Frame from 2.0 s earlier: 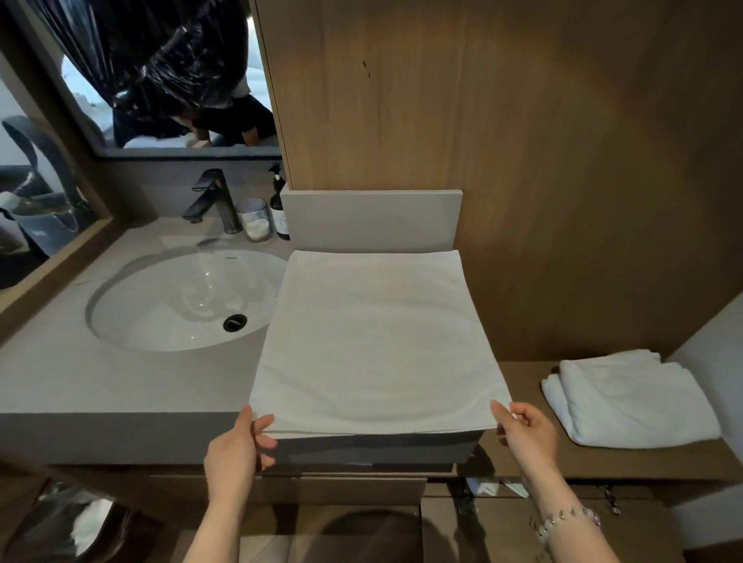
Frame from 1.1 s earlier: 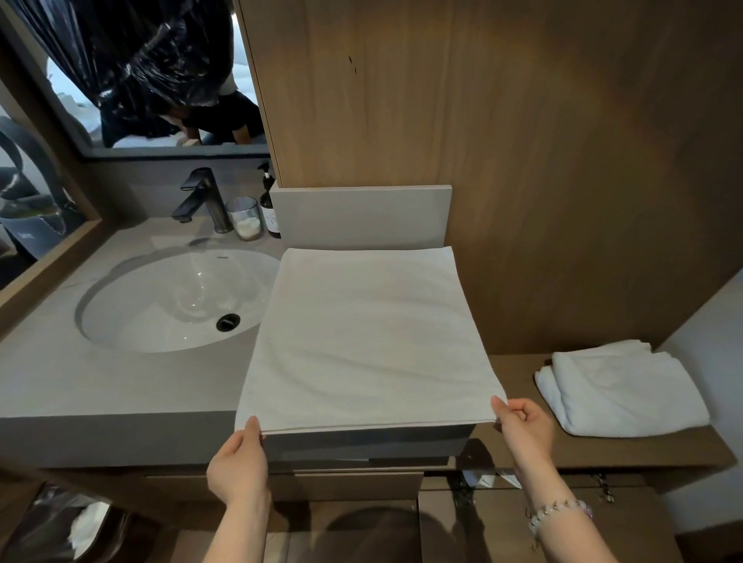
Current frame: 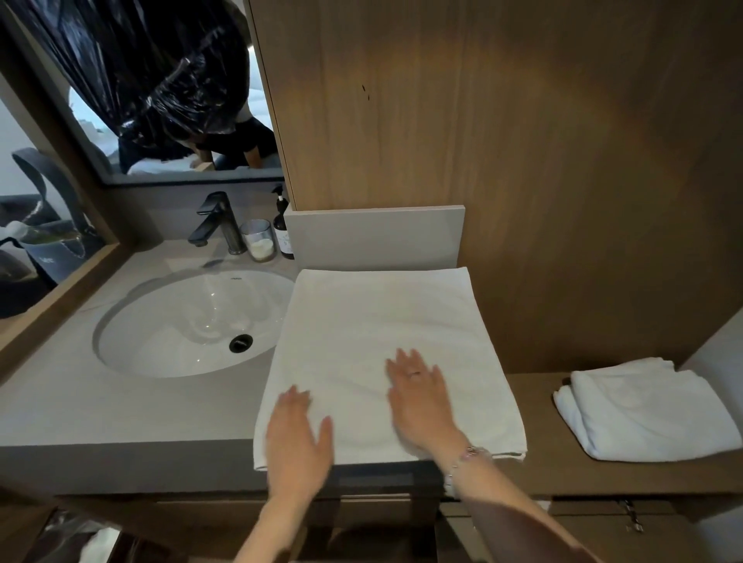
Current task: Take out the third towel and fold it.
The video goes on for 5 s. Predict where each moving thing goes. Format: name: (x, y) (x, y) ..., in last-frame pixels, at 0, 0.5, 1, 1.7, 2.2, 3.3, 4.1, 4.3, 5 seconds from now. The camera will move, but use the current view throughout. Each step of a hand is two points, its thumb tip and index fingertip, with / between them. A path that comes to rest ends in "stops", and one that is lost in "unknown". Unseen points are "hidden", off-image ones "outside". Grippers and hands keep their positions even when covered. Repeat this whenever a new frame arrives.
white hand towel with label: (387, 354) (387, 354) (387, 356) (388, 359) (387, 358) (390, 330) (380, 315) stops
left hand: (328, 414)/(306, 395) (350, 411)/(332, 375) (278, 424)/(286, 431) (263, 468)/(278, 443) (268, 454)/(273, 423) (274, 344)/(281, 351) (286, 310)/(285, 320) (287, 311)/(286, 322) (381, 341)/(372, 330)
right hand: (392, 381)/(388, 350) (457, 369)/(460, 344) (520, 418)/(545, 409) (530, 447)/(502, 412) (510, 421)/(511, 402) (498, 333)/(497, 333) (476, 305)/(484, 308) (476, 308)/(483, 310) (378, 346)/(385, 323)

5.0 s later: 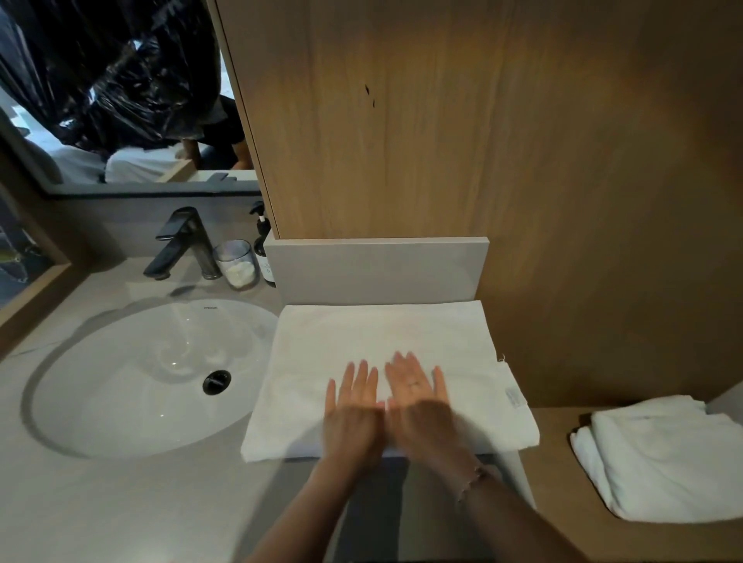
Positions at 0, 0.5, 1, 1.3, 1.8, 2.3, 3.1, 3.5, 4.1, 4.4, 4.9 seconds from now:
white hand towel with label: (387, 374) (387, 374) (387, 374) (387, 374) (386, 365) (386, 366) (385, 391) (393, 419) stops
left hand: (383, 413)/(372, 391) (338, 402)/(319, 364) (318, 399)/(290, 368) (307, 355)/(298, 346) (289, 343)/(288, 341) (289, 319)/(291, 320) (265, 341)/(271, 337) (265, 410)/(267, 411) (249, 449)/(258, 448) (295, 379)/(288, 351) (375, 411)/(362, 373)
right hand: (379, 416)/(388, 382) (423, 398)/(430, 353) (457, 387)/(467, 348) (468, 337)/(474, 316) (473, 326)/(466, 330) (467, 305)/(464, 310) (496, 331)/(499, 329) (509, 393)/(512, 406) (504, 433)/(518, 435) (443, 381)/(454, 343) unknown

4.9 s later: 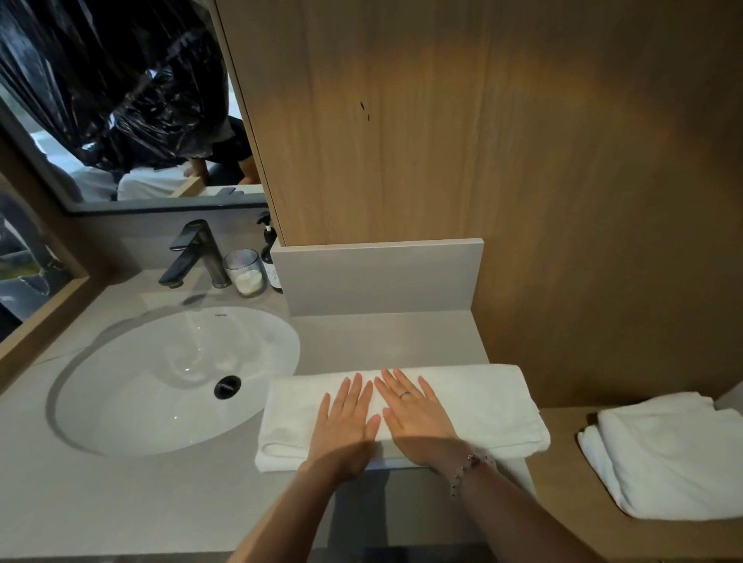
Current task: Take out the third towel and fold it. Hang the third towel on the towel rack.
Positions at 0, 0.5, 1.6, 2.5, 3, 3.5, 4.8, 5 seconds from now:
white hand towel with label: (401, 414) (401, 414) (389, 354) (540, 144) outside hidden hidden hidden
left hand: (379, 407)/(366, 371) (331, 400)/(305, 371) (316, 277)/(304, 262) (501, 64)/(479, 63) outside unknown

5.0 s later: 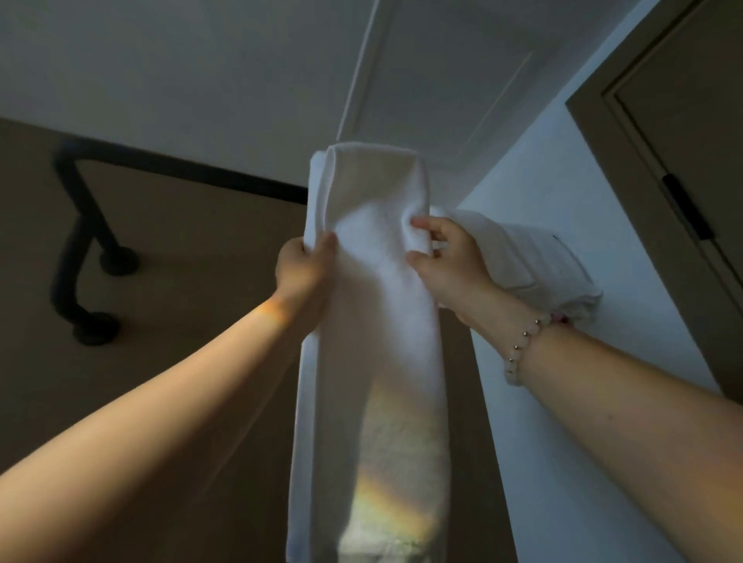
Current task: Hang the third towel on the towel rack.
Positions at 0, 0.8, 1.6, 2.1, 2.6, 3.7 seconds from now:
white hand towel with label: (374, 348) (429, 323) (411, 322) (393, 313) (366, 285) (380, 259)
left hand: (327, 228)/(326, 246) (410, 238)/(376, 212) (381, 249)/(374, 259) (392, 224)/(370, 215) (391, 210)/(369, 191) (364, 187)/(333, 198)
right hand: (410, 250)/(407, 214) (420, 232)/(417, 222) (378, 197)/(375, 192) unknown

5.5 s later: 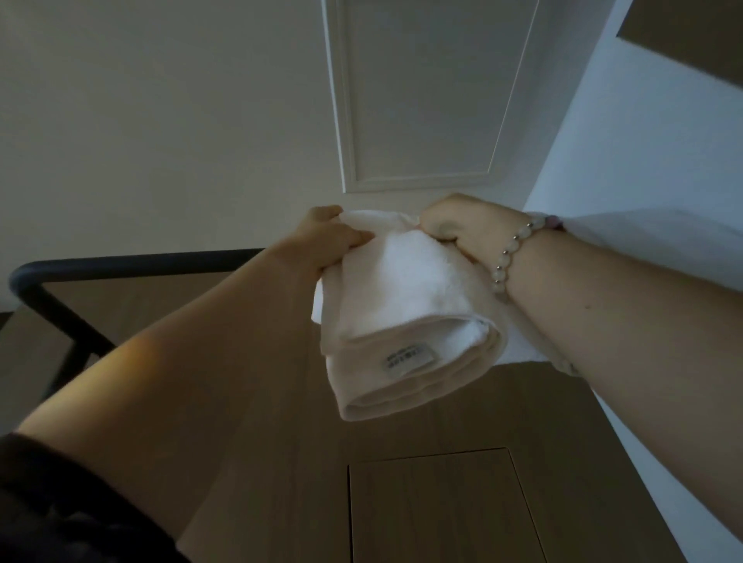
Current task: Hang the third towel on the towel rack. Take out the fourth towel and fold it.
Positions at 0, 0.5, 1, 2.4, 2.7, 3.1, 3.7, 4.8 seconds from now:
white hand towel with label: (404, 308) (393, 299) (392, 294) (378, 293) (403, 289) (421, 290) (417, 296) (416, 375)
left hand: (371, 235)/(351, 222) (361, 229)/(321, 211) (344, 221)/(301, 218) (344, 251)/(349, 269) (385, 242)/(385, 277) (422, 281)/(404, 302) (398, 304)/(389, 317) outside

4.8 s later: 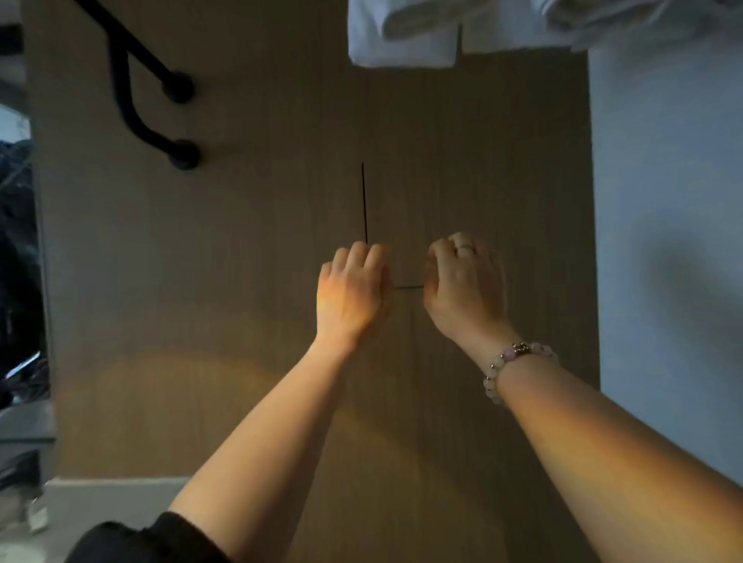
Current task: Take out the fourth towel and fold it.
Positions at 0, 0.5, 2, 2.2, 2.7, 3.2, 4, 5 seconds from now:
left hand: (381, 271)/(377, 269) (335, 538)/(334, 516) outside outside outside outside outside outside
right hand: (437, 273)/(437, 266) (362, 509)/(365, 492) outside outside outside outside outside outside

